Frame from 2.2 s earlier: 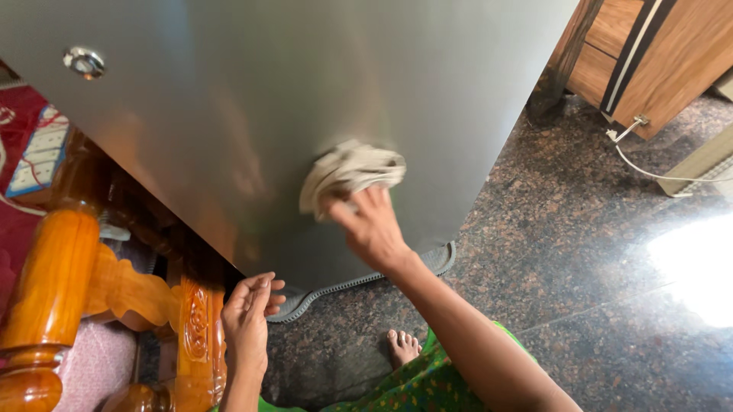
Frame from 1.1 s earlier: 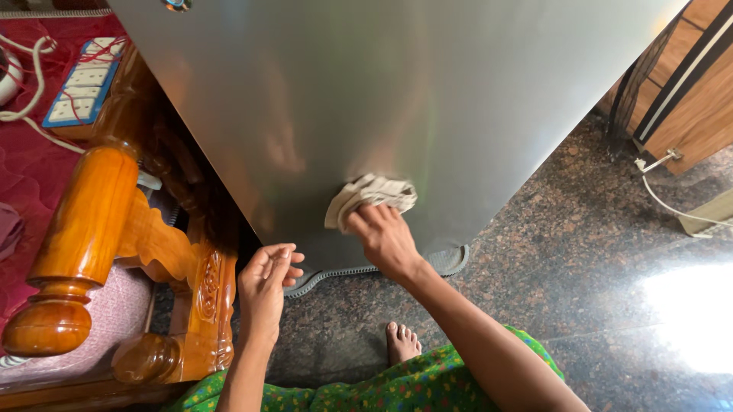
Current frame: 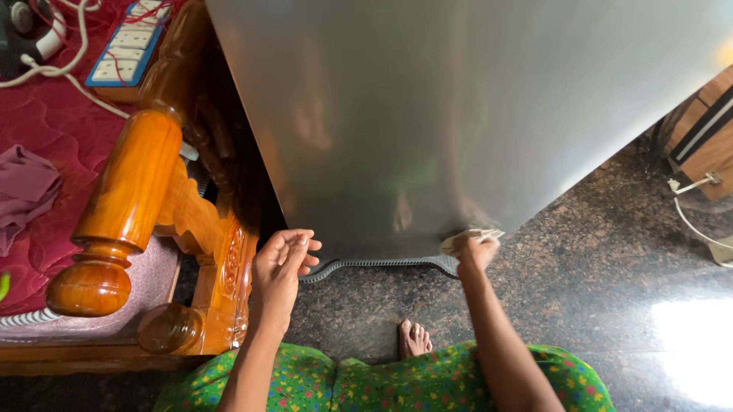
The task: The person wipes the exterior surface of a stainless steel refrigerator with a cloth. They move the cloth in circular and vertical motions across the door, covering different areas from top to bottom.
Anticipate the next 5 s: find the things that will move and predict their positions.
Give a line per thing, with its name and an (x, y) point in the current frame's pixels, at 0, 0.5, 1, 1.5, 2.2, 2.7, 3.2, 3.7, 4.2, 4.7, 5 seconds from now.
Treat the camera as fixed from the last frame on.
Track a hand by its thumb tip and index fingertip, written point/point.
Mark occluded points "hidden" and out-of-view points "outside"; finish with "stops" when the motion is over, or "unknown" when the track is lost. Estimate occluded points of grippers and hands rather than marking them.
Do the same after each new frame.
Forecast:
beige cleaning cloth: (472, 239) (425, 215) (390, 79) (392, 134) (554, 107) outside (331, 213) (313, 172) (331, 246) (363, 204) (478, 120)
left hand: (303, 238)/(311, 236) (285, 241)/(293, 239) (287, 237)/(295, 236) (285, 236)/(294, 231) (291, 230)/(300, 229) (287, 229)/(297, 228) (251, 234)/(262, 230) (261, 228)/(274, 224) (265, 227)/(276, 225) (277, 231)/(288, 228) (281, 237)/(292, 234)
right hand: (471, 230)/(477, 231) (419, 215)/(435, 204) (362, 138)/(363, 112) (403, 167)/(382, 143) (513, 138)/(598, 98) (293, 45)/outside (343, 241)/(316, 226) (323, 211)/(298, 187) (325, 269)/(326, 262) (369, 230)/(350, 213) (479, 155)/(474, 111)

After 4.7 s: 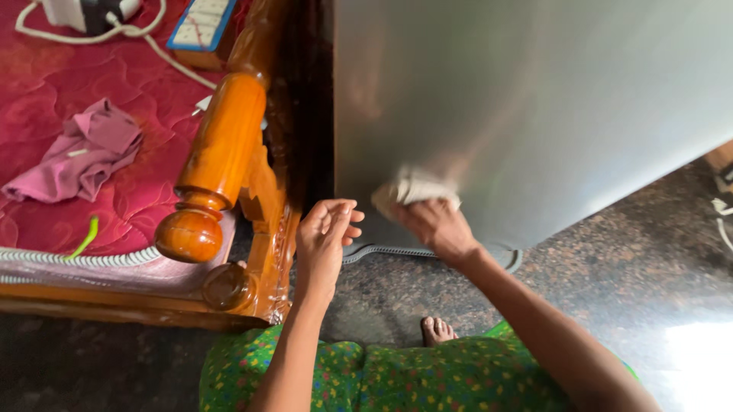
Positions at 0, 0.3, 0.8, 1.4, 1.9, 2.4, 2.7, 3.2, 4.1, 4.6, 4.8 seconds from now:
beige cleaning cloth: (417, 192) (561, 118) (464, 170) (602, 201) (509, 140) (404, 146) (397, 166) (574, 146) (446, 141) (667, 123) (634, 181)
left hand: (346, 207)/(354, 206) (347, 213)/(355, 212) (350, 214)/(357, 213) (359, 216)/(365, 217) (369, 218)/(374, 218) (351, 215)/(357, 215) (349, 217)/(355, 217) (340, 213)/(347, 212) (359, 215)/(365, 215) stops
right hand: (420, 218)/(403, 199) (553, 153)/(561, 109) (472, 194)/(460, 170) (606, 200)/(619, 189) (495, 171)/(514, 132) (404, 183)/(386, 142) (397, 199)/(370, 173) (561, 167)/(586, 141) (445, 174)/(443, 133) (624, 144)/(680, 121) (613, 186)/(663, 169)

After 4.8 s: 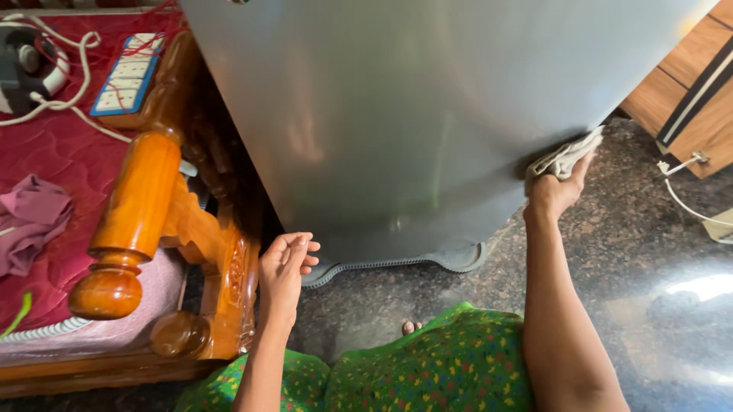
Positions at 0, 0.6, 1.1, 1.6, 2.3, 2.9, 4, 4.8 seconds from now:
beige cleaning cloth: (566, 157) (475, 122) (329, 195) (399, 100) (538, 169) (360, 173) (527, 202) (287, 185)
left hand: (304, 240)/(311, 238) (315, 241)/(322, 240) (308, 240)/(316, 238) (302, 240)/(309, 238) (307, 239)/(314, 237) (308, 238)/(315, 237) (288, 239)/(297, 237) (269, 242)/(280, 240)
right hand: (549, 164)/(589, 141) (469, 147)/(471, 110) (335, 228)/(305, 207) (410, 139)/(392, 103) (518, 180)/(549, 169) (370, 205)/(357, 184) (508, 218)/(527, 211) (300, 204)/(298, 186)

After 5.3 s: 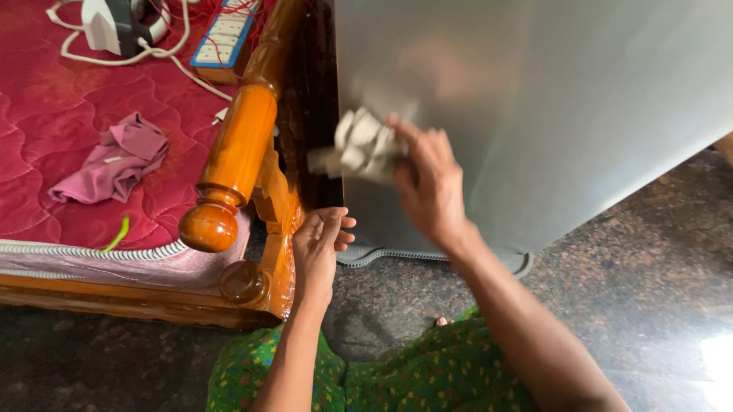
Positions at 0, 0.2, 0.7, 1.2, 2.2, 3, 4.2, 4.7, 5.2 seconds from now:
beige cleaning cloth: (361, 147) (360, 215) (354, 207) (355, 87) (351, 240) outside hidden hidden outside
left hand: (335, 211)/(345, 213) (323, 208)/(342, 216) (340, 209)/(338, 196) (370, 121)/(359, 105) (346, 230)/(339, 227) outside unknown
right hand: (407, 159)/(393, 120) (382, 196)/(374, 175) (403, 254)/(390, 241) (426, 240)/(415, 229) (431, 257)/(418, 240) (430, 261)/(417, 245) (432, 279)/(420, 264) (412, 281)/(404, 257) (395, 290)/(392, 270)

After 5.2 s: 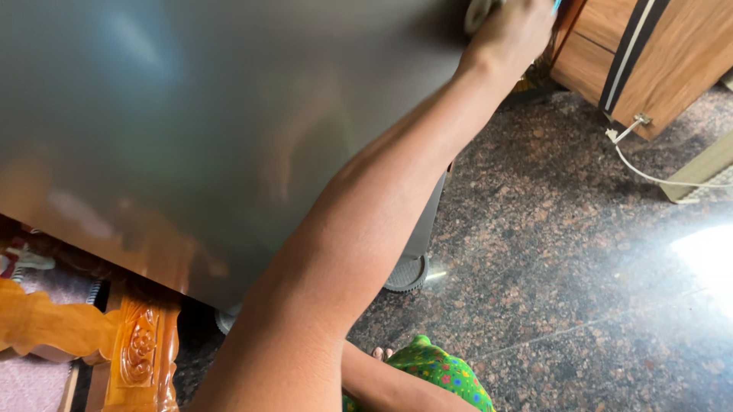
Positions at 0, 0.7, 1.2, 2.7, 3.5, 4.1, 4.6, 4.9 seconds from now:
beige cleaning cloth: (481, 14) (377, 253) (260, 357) (292, 209) (383, 158) (310, 183) (333, 181) (345, 195)
left hand: (506, 62)/(516, 35) (364, 280)/(363, 273) (247, 343)/(246, 331) (224, 333)/(224, 319) (199, 312)/(210, 303) (202, 317)/(214, 309) (179, 326)/(191, 316) (179, 328)/(192, 319)
right hand: (270, 353)/(266, 332) (282, 377)/(284, 363) (282, 336)/(280, 333) (305, 233)/(308, 216) (387, 176)/(374, 166) (310, 204)/(298, 181) (325, 198)/(307, 189) (349, 212)/(322, 195)

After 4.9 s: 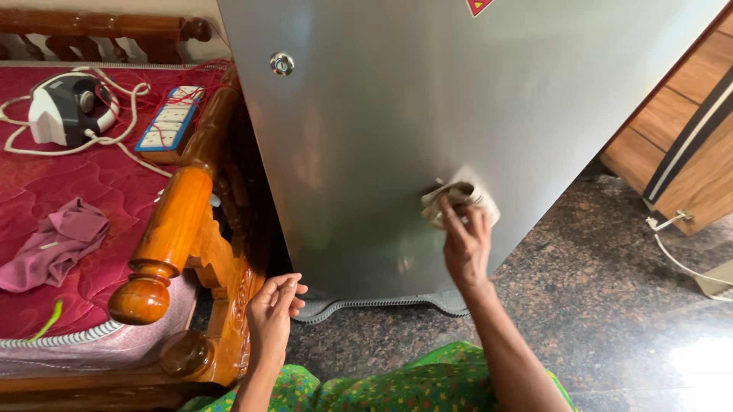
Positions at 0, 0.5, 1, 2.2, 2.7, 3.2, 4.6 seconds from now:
beige cleaning cloth: (459, 203) (456, 193) (452, 195) (524, 197) (399, 207) (556, 197) (559, 117)
left hand: (291, 282)/(299, 278) (301, 280)/(308, 276) (301, 281)/(309, 276) (313, 279)/(320, 278) (315, 281)/(320, 278) (313, 277)/(319, 275) (310, 273)/(317, 271)
right hand: (455, 218)/(443, 199) (448, 214)/(449, 181) (442, 214)/(446, 181) (507, 208)/(536, 185) (388, 233)/(366, 206) (542, 201)/(558, 191) (523, 148)/(558, 122)

